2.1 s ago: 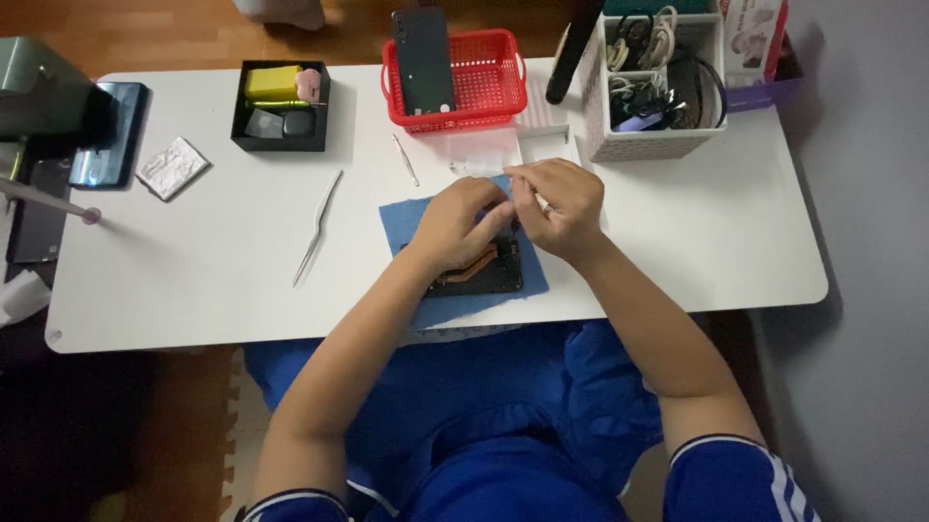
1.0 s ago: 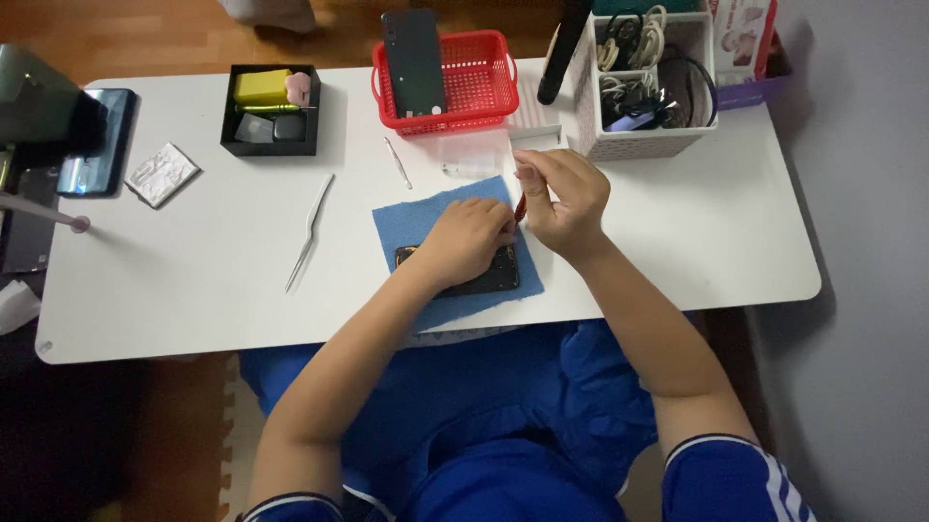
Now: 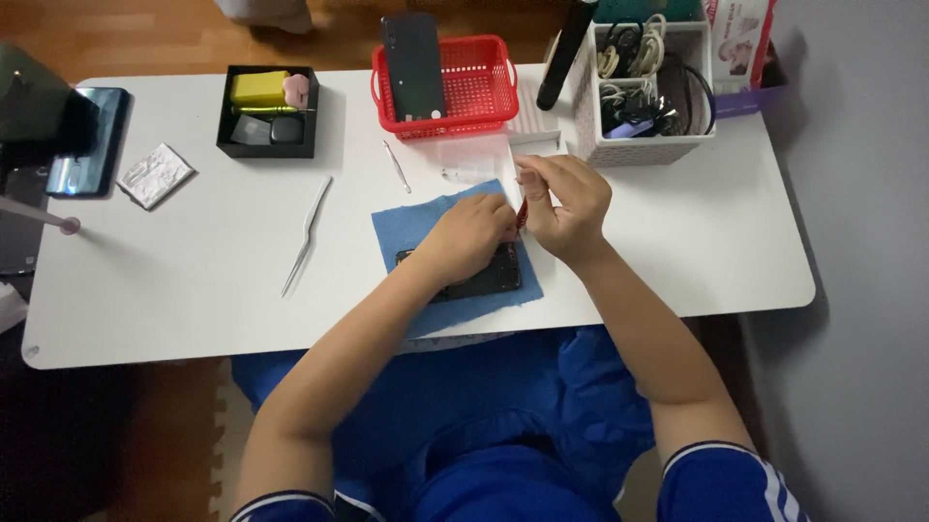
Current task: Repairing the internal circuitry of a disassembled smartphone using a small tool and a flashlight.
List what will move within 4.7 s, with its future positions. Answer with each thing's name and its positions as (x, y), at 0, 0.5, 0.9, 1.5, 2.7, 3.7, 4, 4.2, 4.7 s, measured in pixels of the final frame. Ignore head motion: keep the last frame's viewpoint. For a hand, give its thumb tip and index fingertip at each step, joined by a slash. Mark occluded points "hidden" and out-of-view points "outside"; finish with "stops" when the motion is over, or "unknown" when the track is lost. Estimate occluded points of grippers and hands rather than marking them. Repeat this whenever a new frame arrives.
opened black smartphone with orange flex cables: (459, 273) (459, 273) (459, 273) (459, 273) (459, 273) (459, 271) (457, 268) (443, 251) (449, 229)
left hand: (509, 230)/(507, 226) (506, 228)/(506, 222) (501, 232)/(507, 216) (504, 233)/(500, 225) (455, 157)/(446, 162) (491, 303)/(482, 241) (491, 301)/(476, 236) (475, 275)/(463, 231) (485, 251)/(474, 206)
right hand: (524, 168)/(514, 161) (517, 173)/(509, 165) (511, 179)/(500, 173) (498, 202)/(492, 191) (503, 207)/(493, 192) (518, 170)/(510, 159) (508, 170)/(502, 157) stops

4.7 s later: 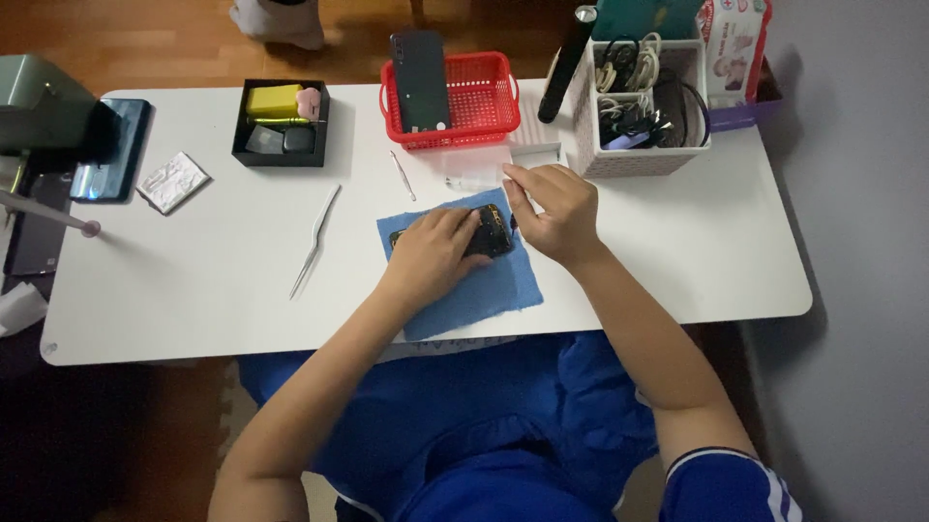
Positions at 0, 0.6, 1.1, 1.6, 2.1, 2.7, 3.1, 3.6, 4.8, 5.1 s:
red precision screwdriver: (514, 219) (530, 223) (530, 224) (528, 222) (515, 211) (513, 212) (513, 211) (513, 209) (511, 195) (529, 199)
left hand: (486, 258)/(476, 214) (447, 338)/(465, 311) (429, 343)/(448, 320) (509, 360)/(513, 319) (466, 312)/(450, 288) (465, 307)/(444, 279) (466, 306)/(442, 275) (482, 305)/(468, 272) (512, 304)/(478, 248) (464, 279)/(434, 231)
right hand: (508, 177)/(503, 167) (522, 161)/(515, 154) (518, 165)/(513, 160) (518, 167)/(512, 159) (507, 173)/(509, 159) (507, 173)/(507, 159) (505, 173)/(506, 160) (508, 171)/(511, 149) (510, 175)/(512, 162) (505, 183)/(509, 163)

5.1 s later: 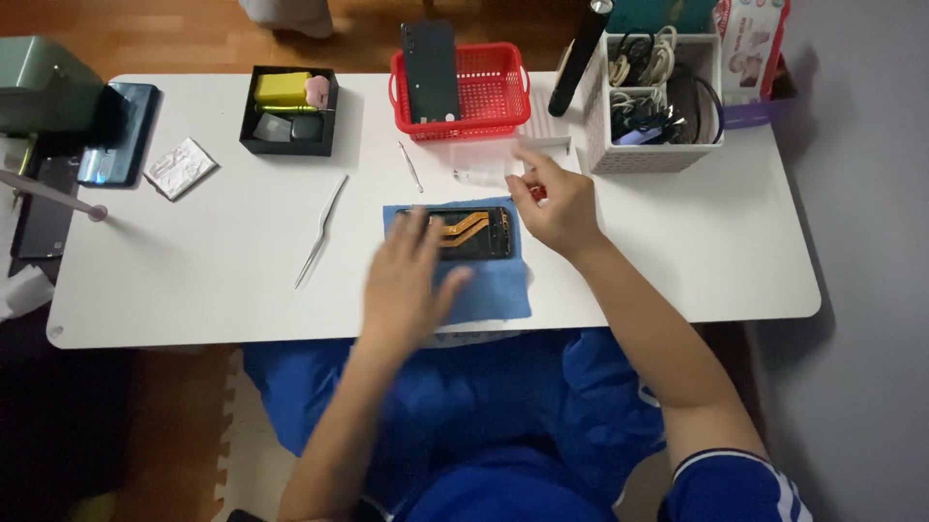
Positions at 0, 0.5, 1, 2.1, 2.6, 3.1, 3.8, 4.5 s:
red precision screwdriver: (536, 191) (521, 183) (528, 178) (522, 171) (511, 155) (509, 160) (505, 166) (504, 167)
opened black smartphone with orange flex cables: (454, 233) (452, 227) (448, 206) stops
blue cloth: (456, 261) (458, 255) (451, 237) (452, 229) stops
left hand: (468, 271)/(439, 221) (419, 235)/(394, 193) (423, 214)/(396, 170) (435, 208)/(418, 179) (495, 158)/(504, 147) (513, 168)/(513, 157) (509, 173)/(509, 160) (507, 174)/(507, 163)
right hand: (512, 175)/(516, 155) (515, 176)/(514, 171) (519, 166)/(517, 157) (532, 134)/(535, 147) (528, 117)/(523, 125) (514, 134)/(516, 135) (507, 139)/(512, 141) (510, 143)/(510, 145)

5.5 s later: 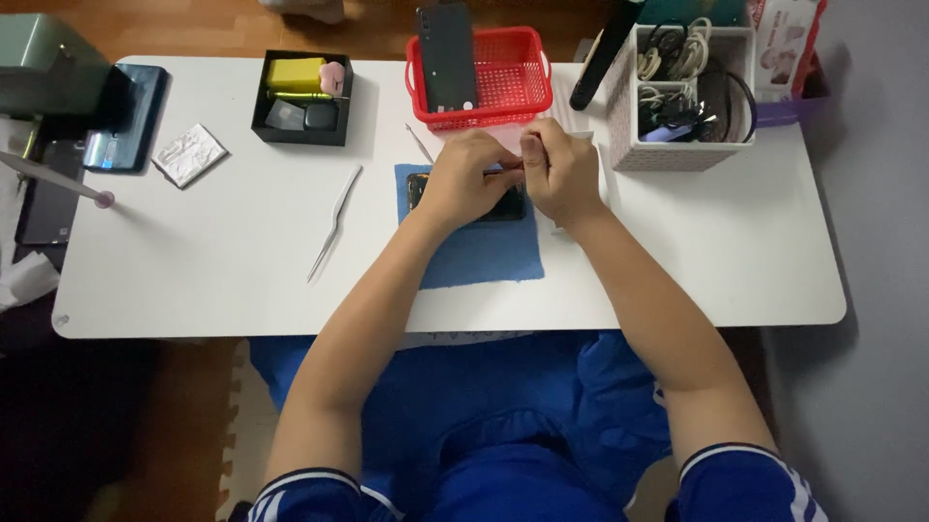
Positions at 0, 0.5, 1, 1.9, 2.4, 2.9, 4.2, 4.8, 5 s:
red precision screwdriver: (514, 165) (515, 168) (516, 166) (516, 165) (514, 166) (514, 166) (516, 168) (532, 153) (532, 151)
right hand: (522, 133)/(521, 142) (522, 134)/(522, 140) (523, 134)/(523, 141) (516, 139)/(524, 140) (515, 141)/(522, 141) (513, 141)/(520, 140) (515, 140)/(513, 132) (517, 143)/(502, 125) (516, 146)/(503, 129)

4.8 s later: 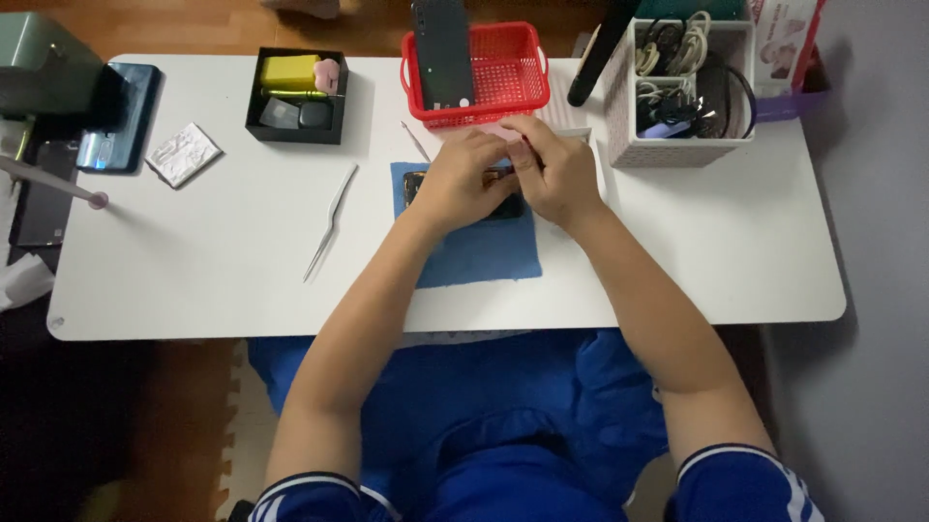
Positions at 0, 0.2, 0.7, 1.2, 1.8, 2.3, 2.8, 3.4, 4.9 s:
left hand: (529, 177)/(520, 165) (512, 176)/(512, 169) (475, 181)/(465, 169) (517, 176)/(519, 167) (526, 176)/(532, 164) (524, 178)/(513, 162) (533, 172)/(528, 162) (535, 180)/(529, 163) (534, 189)/(531, 157)

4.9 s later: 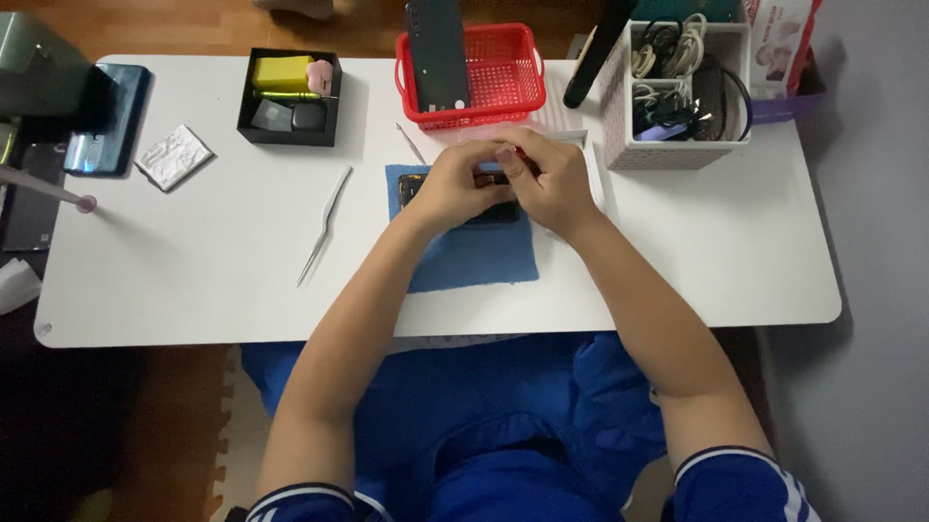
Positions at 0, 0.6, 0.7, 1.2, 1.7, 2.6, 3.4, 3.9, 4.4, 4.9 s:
red precision screwdriver: (524, 158) (522, 158) (522, 155) (524, 155) (524, 155) (522, 156) (525, 153) (524, 154) (512, 163) (504, 156)
left hand: (531, 192)/(527, 160) (527, 187)/(512, 172) (525, 184)/(512, 172) (523, 180)/(517, 171) (521, 183)/(518, 170) (521, 183)/(505, 170) (521, 185)/(506, 172) (526, 188)/(520, 175) (518, 185)/(512, 179) (515, 183)/(512, 174)
right hand: (499, 143)/(483, 134) (496, 144)/(482, 136) (498, 142)/(484, 135) (501, 142)/(487, 135) (499, 144)/(484, 133) (494, 145)/(478, 130) (504, 144)/(488, 124) (500, 145)/(485, 127) (567, 91)/(596, 45) (586, 31)/outside

